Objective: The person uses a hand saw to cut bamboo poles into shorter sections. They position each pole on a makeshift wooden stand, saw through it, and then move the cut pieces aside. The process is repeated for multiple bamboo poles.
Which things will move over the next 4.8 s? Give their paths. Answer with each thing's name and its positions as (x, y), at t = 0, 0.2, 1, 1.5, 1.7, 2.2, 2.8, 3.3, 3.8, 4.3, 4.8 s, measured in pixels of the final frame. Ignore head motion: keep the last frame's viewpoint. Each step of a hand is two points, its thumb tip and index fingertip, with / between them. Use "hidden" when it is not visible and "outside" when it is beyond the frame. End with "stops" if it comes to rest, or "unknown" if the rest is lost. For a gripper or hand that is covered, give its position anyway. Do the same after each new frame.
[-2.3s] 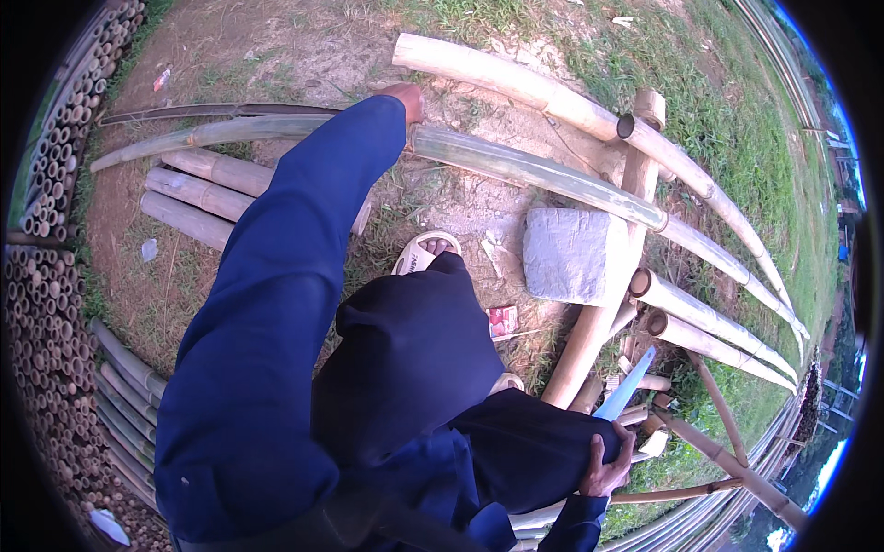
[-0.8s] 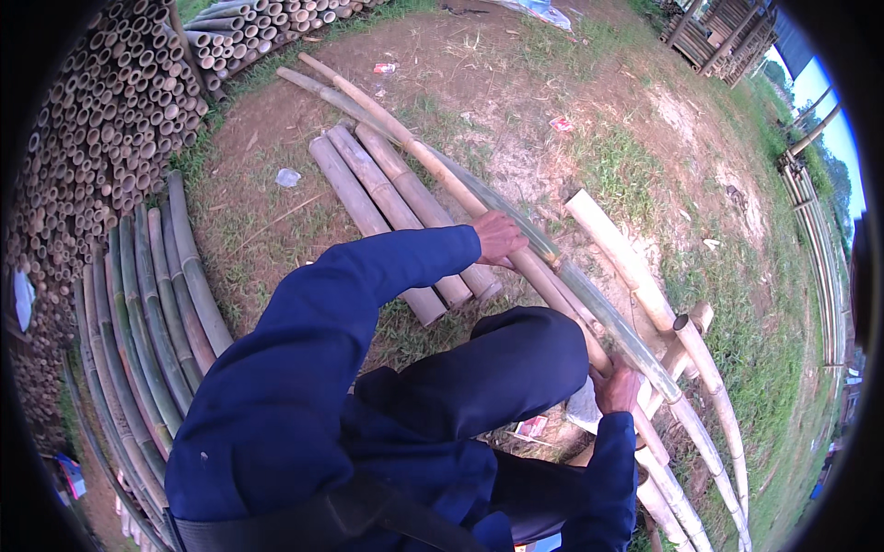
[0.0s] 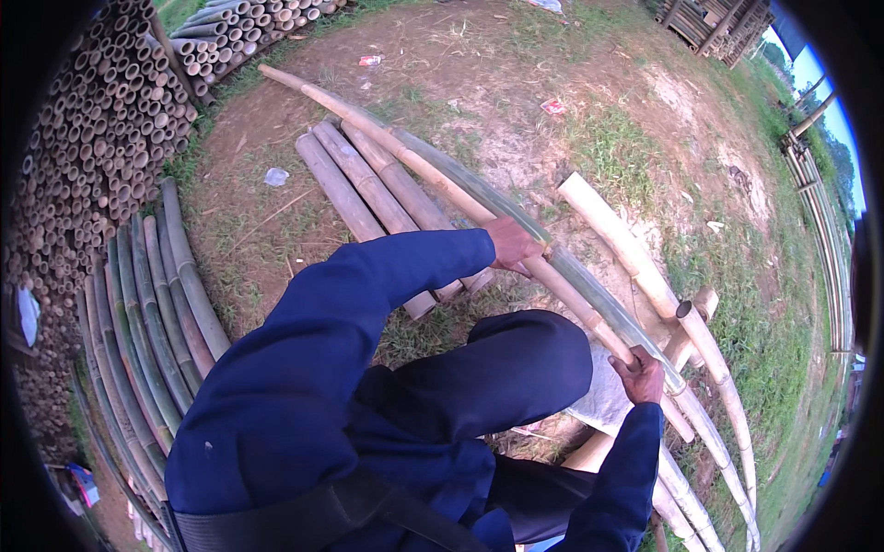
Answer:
hand saw with orange handle: (544, 545) (544, 545) (544, 545) (544, 545) (544, 545) (544, 545) (538, 540) (533, 531) (596, 514) outside (643, 538)
long split bamboo strip: (477, 211) (479, 214) (459, 181) (474, 205) (494, 221) (507, 238) (535, 245) (482, 226) (453, 223) (462, 230) (451, 219)
long green bamboo pole: (597, 297) (597, 297) (597, 297) (597, 297) (597, 297) (667, 354) (691, 393) (679, 414) (640, 386) (637, 388) (644, 390)
left hand: (526, 279)/(531, 252) (535, 287)/(538, 259) (518, 249)/(516, 221) (534, 275)/(559, 232) (563, 304)/(590, 260) (587, 321)/(612, 291) (603, 321)/(618, 306) (566, 329)/(588, 309) (526, 306)/(548, 289) (557, 295)/(556, 290) (541, 301)/(555, 285)
right hand: (611, 363)/(629, 356) (625, 363)/(642, 356) (612, 323)/(629, 312) (597, 317)/(610, 304) (595, 311)/(607, 302) (601, 330)/(618, 310) outside (500, 544)/(512, 548) (504, 542)/(517, 543) (533, 544)/(537, 549) outside

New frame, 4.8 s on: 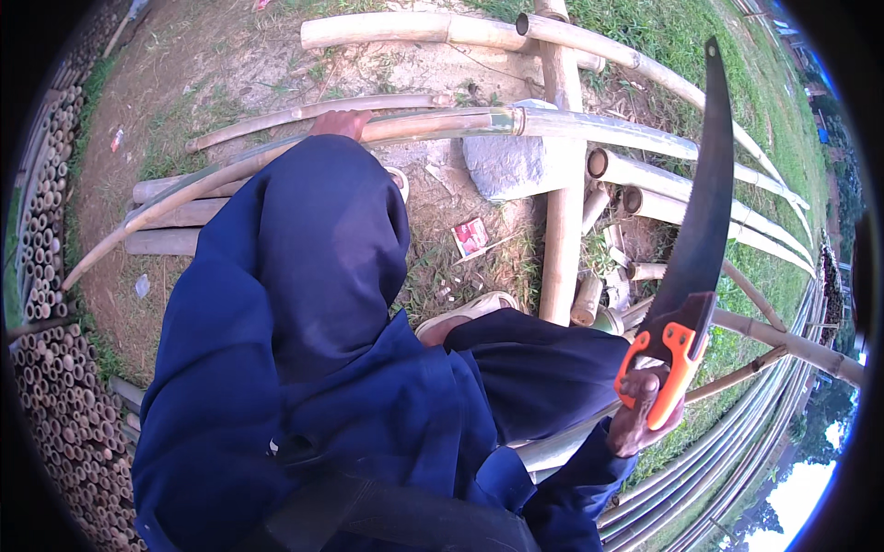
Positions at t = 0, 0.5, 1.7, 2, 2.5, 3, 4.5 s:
hand saw with orange handle: (695, 262) (515, 178) (506, 147) (511, 193) (505, 149) (500, 134) (513, 227)
long split bamboo strip: (262, 160) (259, 156) (276, 143) (276, 139) (278, 141) (220, 164) (209, 179)
long green bamboo pole: (532, 121) (533, 113) (529, 110) (523, 105) (525, 108) (511, 114) (516, 99)
left hand: (367, 140)/(367, 116) (356, 146)/(357, 118) (351, 161)/(360, 120) (351, 159)/(359, 120) (354, 161)/(361, 122) (381, 140)/(368, 116) (356, 161)/(352, 124)
right hand: (652, 377)/(645, 374) (514, 249)/(518, 244) (497, 215)/(503, 225) (508, 274)/(510, 273) (504, 231)/(508, 229) (511, 204)/(513, 216) (510, 327)/(524, 298)

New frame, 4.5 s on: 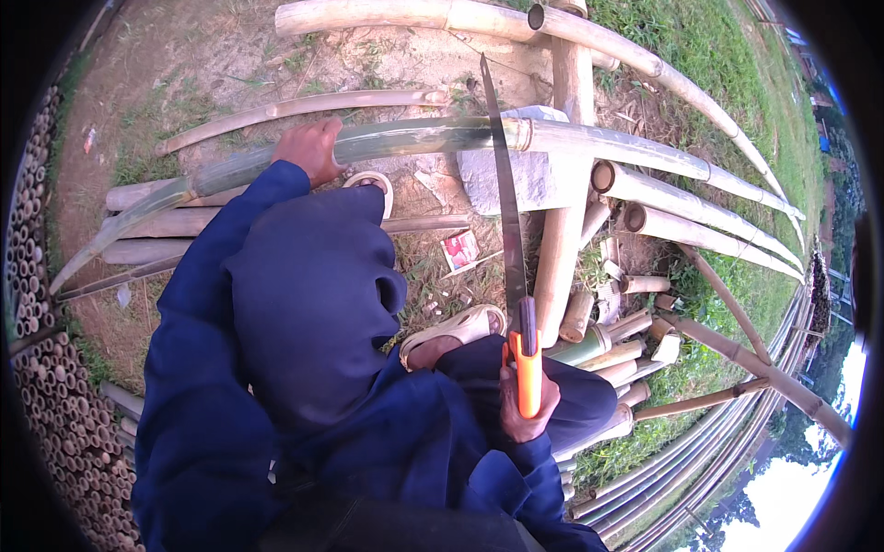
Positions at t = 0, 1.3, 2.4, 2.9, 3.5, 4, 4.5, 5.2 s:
hand saw with orange handle: (514, 262) (516, 255) (513, 169) (509, 167) (514, 282) (516, 287) (515, 265) (505, 216)
right hand: (503, 367)/(519, 337) (510, 360)/(518, 342) (496, 247)/(501, 256) (503, 259)/(506, 262) (507, 387)/(519, 363) (512, 394)/(521, 372) (511, 363)/(521, 338) (498, 308)/(502, 305)

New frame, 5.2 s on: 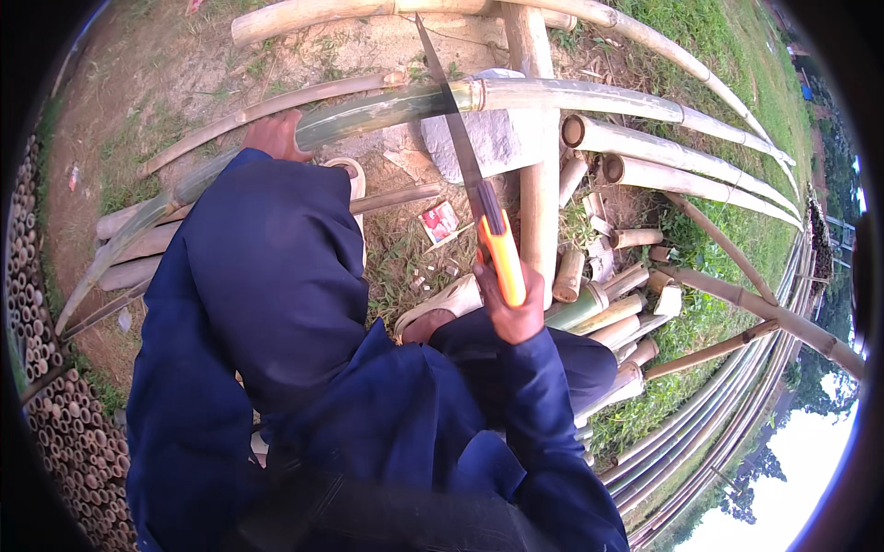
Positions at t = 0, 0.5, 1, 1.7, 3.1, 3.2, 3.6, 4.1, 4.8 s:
hand saw with orange handle: (472, 179) (480, 210) (490, 241) (466, 133) (459, 142) (457, 151) (458, 142) (467, 158) (459, 168)
long green bamboo pole: (500, 94) (497, 95) (497, 94) (506, 97) (506, 97) (502, 95) (503, 90) (615, 93) (615, 93)
green bamboo section: hidden hidden hidden hidden hidden hidden hidden (238, 159) (240, 189)
left hand: (306, 156)/(298, 113) (306, 157)/(295, 116) (306, 153)/(293, 114) (315, 153)/(306, 113) (312, 155)/(306, 117) (310, 154)/(305, 116) (310, 149)/(304, 111) (307, 160)/(302, 120) (306, 164)/(306, 158)
right hand: (477, 271)/(481, 268) (494, 317)/(497, 302) (501, 350)/(507, 328) (469, 209)/(474, 214) (472, 235)/(478, 244) (470, 235)/(477, 242) (469, 231)/(474, 237) (478, 257)/(483, 253) (531, 282)/(533, 280)

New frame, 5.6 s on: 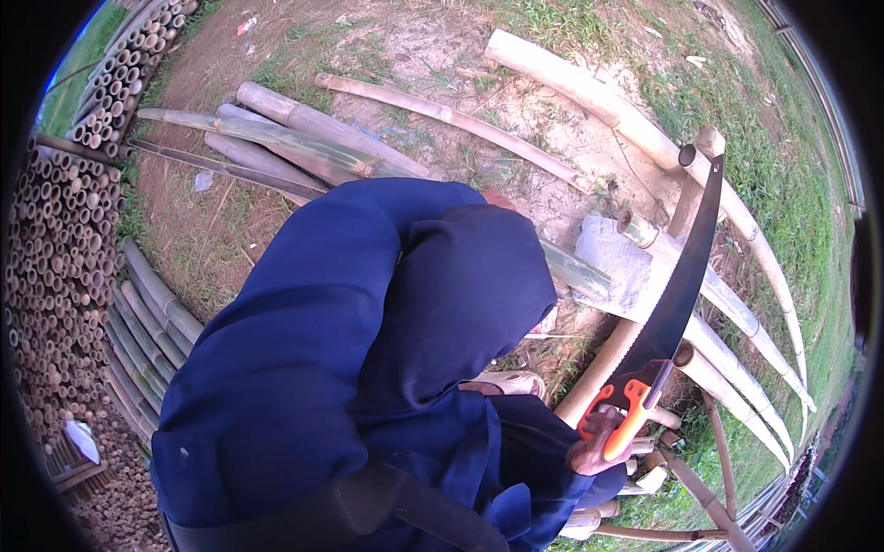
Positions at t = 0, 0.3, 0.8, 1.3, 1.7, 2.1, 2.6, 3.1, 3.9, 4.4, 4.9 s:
hand saw with orange handle: (673, 310) (680, 344) (692, 353) (648, 336) (640, 339) stops
long green bamboo pole: (718, 293) (718, 293) (718, 293) (718, 293) (718, 293) (718, 293) (718, 293) (718, 293) (726, 293) (732, 302) (736, 314)
green bamboo section: (380, 171) (400, 173) (398, 168) (394, 174) (371, 164) (364, 163) (385, 122) (378, 118) (385, 115) stops
left hand: (507, 238)/(503, 223) (500, 228)/(502, 208) (494, 198)/(491, 173) (356, 168)/(350, 178) (378, 157)/(376, 175) (373, 143)/(373, 163) (372, 109)/(374, 127) (366, 111)/(373, 117) (651, 225)/(659, 205) (672, 269)/(683, 237) (669, 277)/(677, 249)
right hand: (613, 401)/(606, 403) (619, 407)/(614, 410) (633, 365)/(639, 367) (598, 340)/(609, 332) (562, 276)/(589, 240) (568, 271)/(585, 252) (569, 241)/(586, 221) (550, 223)/(569, 206) (610, 396)/(636, 381) (631, 416)/(652, 415) (624, 400)/(641, 398)

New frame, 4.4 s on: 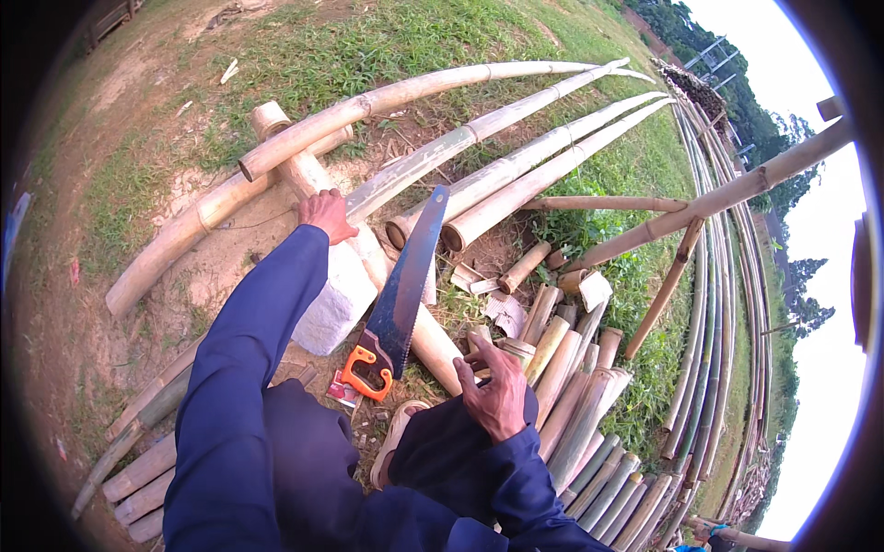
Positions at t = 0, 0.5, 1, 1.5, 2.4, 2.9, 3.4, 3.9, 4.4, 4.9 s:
long split bamboo strip: (175, 525) (175, 525) (175, 525) (175, 525) (175, 525) (175, 525) (175, 525) (175, 525) (183, 505) (190, 496)
long green bamboo pole: (442, 149) (444, 157) (299, 265) (309, 292) (334, 260) (295, 283) (265, 360) (232, 360) (235, 350) (247, 327)
left hand: (352, 230)/(330, 201) (336, 257)/(317, 232) (160, 455)/(144, 434) (154, 507)/(134, 484) (317, 317)/(290, 290) (222, 394)/(200, 362) (204, 456)/(180, 433) (183, 432)/(165, 413) (197, 436)/(162, 415) (224, 382)/(187, 345)
right hand: (456, 364)/(470, 336) (430, 369)/(444, 342) (413, 378)/(423, 349) (393, 380)/(396, 354) (403, 373)/(410, 345) (358, 382)/(354, 353) (237, 303)/(238, 297) (233, 297)/(229, 285) (252, 410)/(238, 394) (278, 394)/(266, 381)

